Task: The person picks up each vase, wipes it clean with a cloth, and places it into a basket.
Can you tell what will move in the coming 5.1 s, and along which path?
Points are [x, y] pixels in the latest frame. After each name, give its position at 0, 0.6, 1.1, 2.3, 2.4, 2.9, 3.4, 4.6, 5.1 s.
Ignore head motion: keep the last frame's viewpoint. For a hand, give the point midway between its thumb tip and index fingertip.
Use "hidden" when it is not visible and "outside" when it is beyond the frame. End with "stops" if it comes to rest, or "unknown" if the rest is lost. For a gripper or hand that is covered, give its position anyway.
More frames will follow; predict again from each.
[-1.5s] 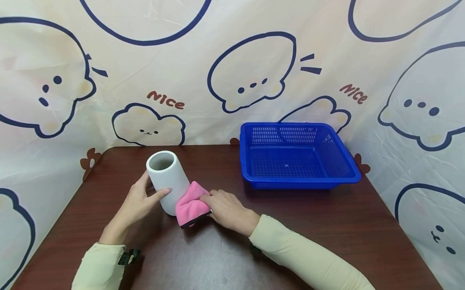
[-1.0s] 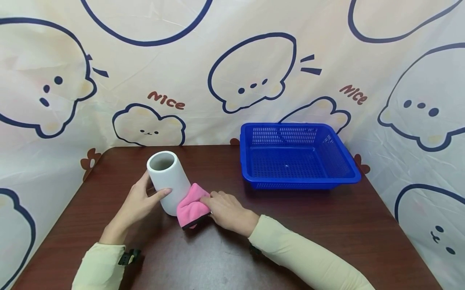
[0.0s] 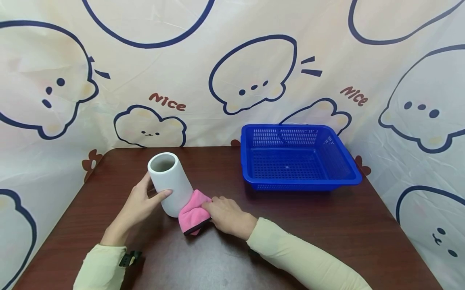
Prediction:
pink cloth with black trim: [195, 213] [195, 213] [197, 213] [201, 205] [201, 203] [201, 197] [202, 188] [195, 175] [191, 175]
right hand: [202, 213] [203, 214] [205, 212] [210, 204] [210, 203] [211, 197] [212, 189] [207, 177] [201, 178]

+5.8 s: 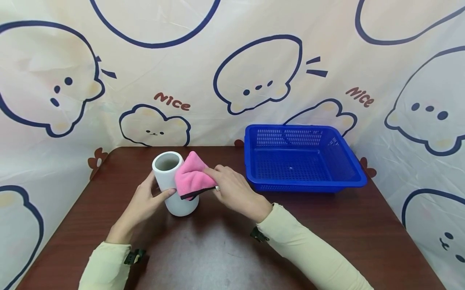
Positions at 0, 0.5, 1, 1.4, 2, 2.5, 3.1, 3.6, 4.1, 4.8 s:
pink cloth with black trim: [193, 176] [194, 179] [194, 183] [195, 185] [195, 189] [195, 193] [196, 198] [196, 202] [197, 206] [197, 209]
right hand: [202, 180] [203, 183] [203, 187] [204, 188] [203, 193] [202, 196] [203, 203] [203, 204] [205, 207] [206, 210]

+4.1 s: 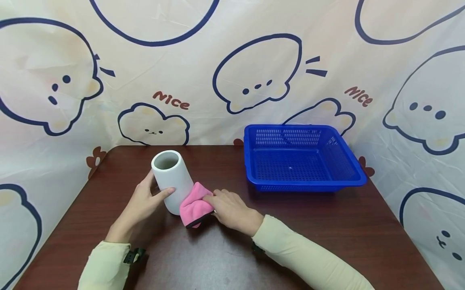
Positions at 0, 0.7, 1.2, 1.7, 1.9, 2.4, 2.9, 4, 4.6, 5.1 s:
pink cloth with black trim: [195, 205] [196, 208] [197, 210] [197, 212] [197, 212] [199, 212] [202, 210] [205, 192] [200, 183] [195, 175]
right hand: [203, 206] [204, 209] [206, 211] [205, 214] [204, 214] [207, 213] [209, 210] [214, 192] [211, 185] [207, 178]

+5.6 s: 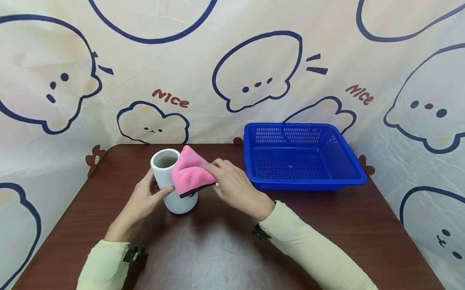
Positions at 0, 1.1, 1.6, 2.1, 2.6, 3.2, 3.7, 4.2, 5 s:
pink cloth with black trim: [191, 172] [190, 174] [191, 176] [190, 178] [191, 181] [191, 184] [192, 186] [192, 188] [193, 194]
right hand: [203, 174] [200, 179] [200, 180] [200, 182] [200, 184] [200, 187] [199, 190] [199, 192] [200, 198]

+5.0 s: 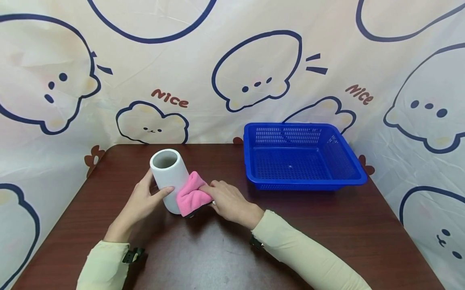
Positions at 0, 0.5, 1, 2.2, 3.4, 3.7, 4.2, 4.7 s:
pink cloth with black trim: [193, 194] [193, 197] [194, 200] [194, 210] [196, 210] [196, 210] [199, 210] [200, 205]
right hand: [199, 198] [200, 201] [200, 205] [201, 211] [203, 213] [202, 213] [205, 211] [207, 208]

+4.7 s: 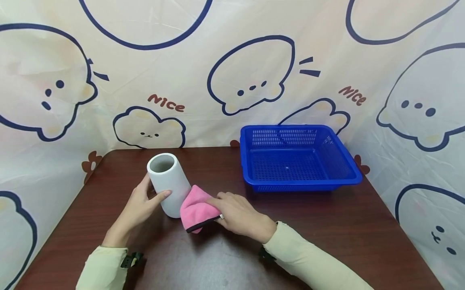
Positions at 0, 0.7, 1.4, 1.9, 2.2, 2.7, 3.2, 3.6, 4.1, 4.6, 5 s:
pink cloth with black trim: [198, 209] [197, 198] [195, 192] [193, 186] [192, 183] [192, 178] [189, 175] [188, 175] [187, 176] stops
right hand: [205, 211] [206, 199] [205, 193] [203, 188] [202, 186] [203, 181] [199, 178] [198, 179] [197, 179] stops

